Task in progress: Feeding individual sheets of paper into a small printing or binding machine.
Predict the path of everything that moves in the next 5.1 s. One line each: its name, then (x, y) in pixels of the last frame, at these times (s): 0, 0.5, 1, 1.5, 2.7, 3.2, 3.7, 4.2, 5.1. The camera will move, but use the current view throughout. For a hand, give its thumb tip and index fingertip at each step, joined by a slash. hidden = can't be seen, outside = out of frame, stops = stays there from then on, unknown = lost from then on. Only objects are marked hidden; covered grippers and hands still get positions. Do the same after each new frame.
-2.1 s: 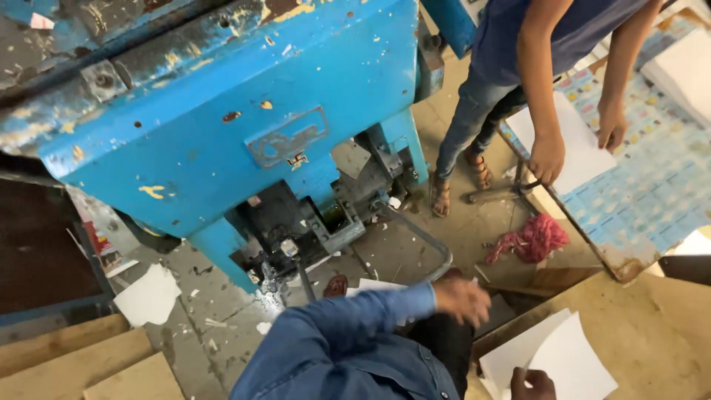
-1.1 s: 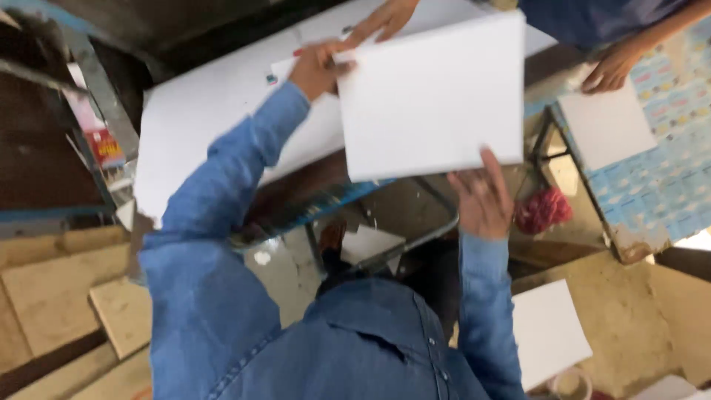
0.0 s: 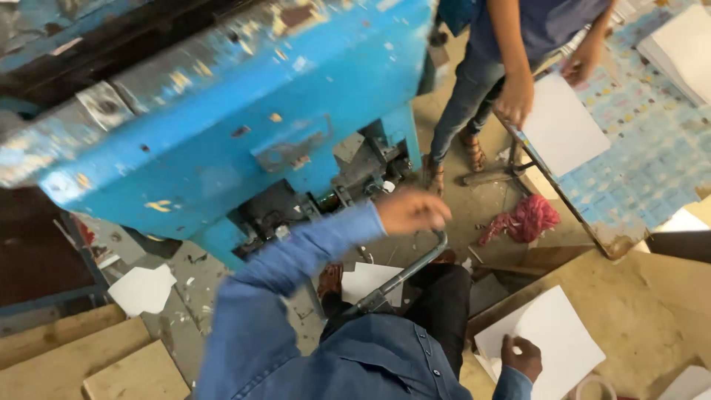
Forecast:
white paper sheet: (542, 342) (499, 310) (439, 159) (337, 131) hidden hidden (549, 83) stops
white paper sheet: hidden (546, 327) (546, 327) (546, 327) (510, 313) (451, 195) (348, 128) (567, 82) (567, 82)
white paper sheet: hidden hidden hidden hidden (546, 315) (546, 315) (546, 315) (546, 315) (523, 311)
left hand: (440, 221)/(449, 218) (470, 308)/(475, 302) (350, 152)/(359, 138) (281, 129)/(278, 125) (485, 312)/(486, 310) (391, 185)/(394, 175) (292, 117)/(286, 112) (269, 69)/(259, 54) (498, 315)/(508, 309)
right hand: (504, 333)/(512, 341) (502, 338)/(513, 334) (476, 216)/(478, 191) (439, 202)/(435, 182) (507, 326)/(501, 323) (481, 237)/(504, 217) (406, 153)/(417, 125) (489, 293)/(508, 296) (542, 327)/(556, 323)

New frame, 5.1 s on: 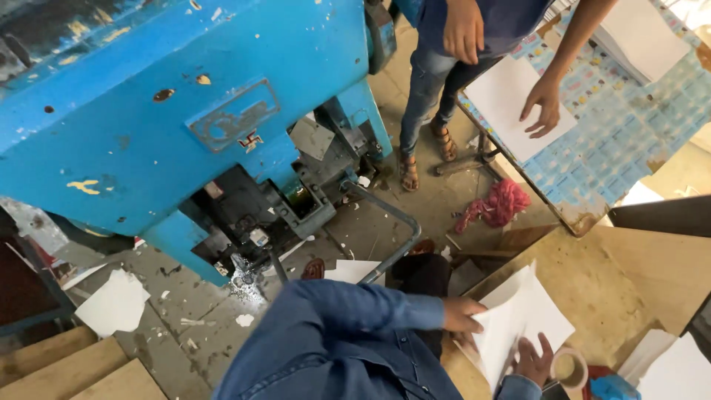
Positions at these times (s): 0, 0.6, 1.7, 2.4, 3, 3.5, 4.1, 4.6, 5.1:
white paper sheet: (502, 324) (334, 53) hidden hidden hidden (549, 99) stops
white paper sheet: (547, 317) (547, 317) (516, 307) (476, 272) (318, 63) (292, 105) hidden hidden hidden
white paper sheet: hidden hidden hidden (525, 306) (525, 306) (525, 306) (525, 313) (502, 288) (418, 181)
left hand: (478, 330)/(488, 322) (239, 50)/(239, 41) (400, 212)/(412, 205) (440, 265)/(447, 259) (241, 57)/(239, 46) (229, 102)/(221, 97) (425, 227)/(438, 222) (465, 297)/(471, 289) unknown
right hand: (522, 338)/(535, 331) (397, 113)/(393, 90) (479, 300)/(488, 303) (495, 292)/(513, 281) (449, 180)/(451, 168) (487, 276)/(496, 277) (496, 309)/(502, 311) (501, 322)/(516, 320) (474, 245)/(479, 219)

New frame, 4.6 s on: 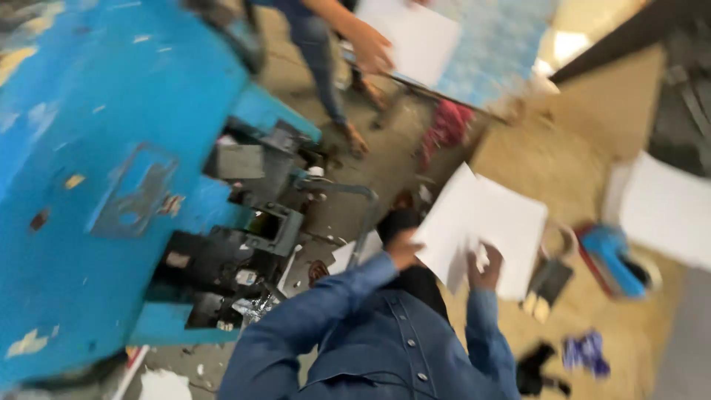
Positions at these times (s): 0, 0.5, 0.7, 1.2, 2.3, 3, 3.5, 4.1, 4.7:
white paper sheet: (455, 222) (299, 182) (218, 147) (207, 180) hidden hidden (325, 45) stops
white paper sheet: (511, 236) (511, 236) (511, 236) (511, 236) (444, 233) (177, 153) (174, 170) hidden hidden
white paper sheet: hidden hidden hidden hidden (456, 236) (456, 236) (456, 236) (460, 230) (398, 223)
right hand: (467, 255)/(479, 245) (382, 214)/(377, 185) (295, 181)/(283, 153) (398, 212)/(395, 202) (456, 248)/(469, 235) (284, 178)/(279, 148) (418, 220)/(423, 212) (447, 238)/(456, 240) (436, 221)/(447, 202)

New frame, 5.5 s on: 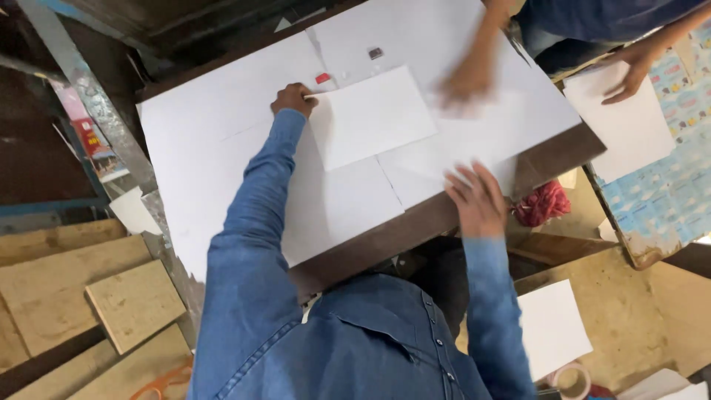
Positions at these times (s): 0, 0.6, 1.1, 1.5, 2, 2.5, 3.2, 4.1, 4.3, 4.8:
white paper sheet: (372, 118) (628, 130) (628, 130) (628, 130) (628, 130) (628, 130) (628, 130) (628, 130) (628, 130) hidden
white paper sheet: (548, 329) (548, 329) (549, 332) (534, 294) (433, 56) (357, 89) hidden hidden (625, 97) (625, 97)
white paper sheet: hidden hidden hidden (574, 340) (574, 340) (574, 340) (550, 337) (523, 317) (501, 252) (362, 62)
left hand: (317, 98)/(311, 94) (439, 91)/(443, 75) (521, 331)/(509, 328) (481, 279)/(492, 276) (335, 30)/(339, 22) (296, 74)/(292, 73) (475, 250)/(486, 253) (480, 311)/(476, 302) (435, 231)/(440, 227) (302, 48)/(298, 38)
right hand: (480, 191)/(476, 166) (490, 316)/(500, 326) (523, 326)/(525, 326) (544, 327)/(561, 320) (482, 152)/(490, 118) (494, 274)/(500, 269) (505, 321)/(509, 326) (496, 318)/(512, 315) (507, 267)/(538, 260) (407, 107)/(433, 75)

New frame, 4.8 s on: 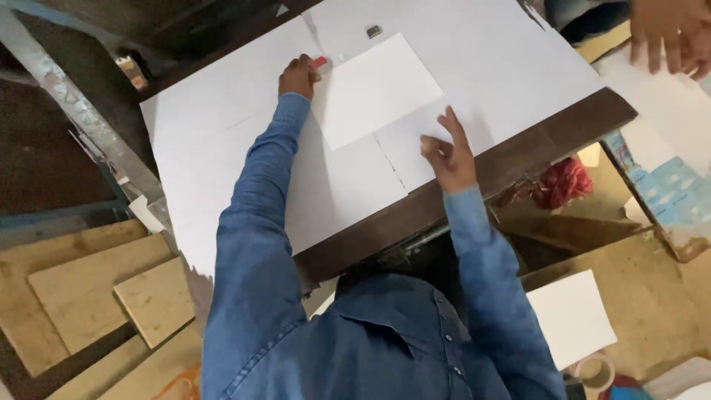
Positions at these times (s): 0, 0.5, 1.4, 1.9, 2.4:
white paper sheet: (378, 91) hidden hidden hidden (692, 132)
white paper sheet: (569, 320) (569, 320) (536, 319) (392, 103) (373, 86)
left hand: (315, 73)/(311, 64) (457, 28)/(477, 18) (479, 298)/(489, 291) (323, 93)/(319, 89) (306, 70)/(300, 56)
right hand: (428, 147)/(455, 113) (501, 321)/(521, 330) (545, 344)/(565, 339) (465, 166)/(454, 140) (526, 312)/(542, 312)

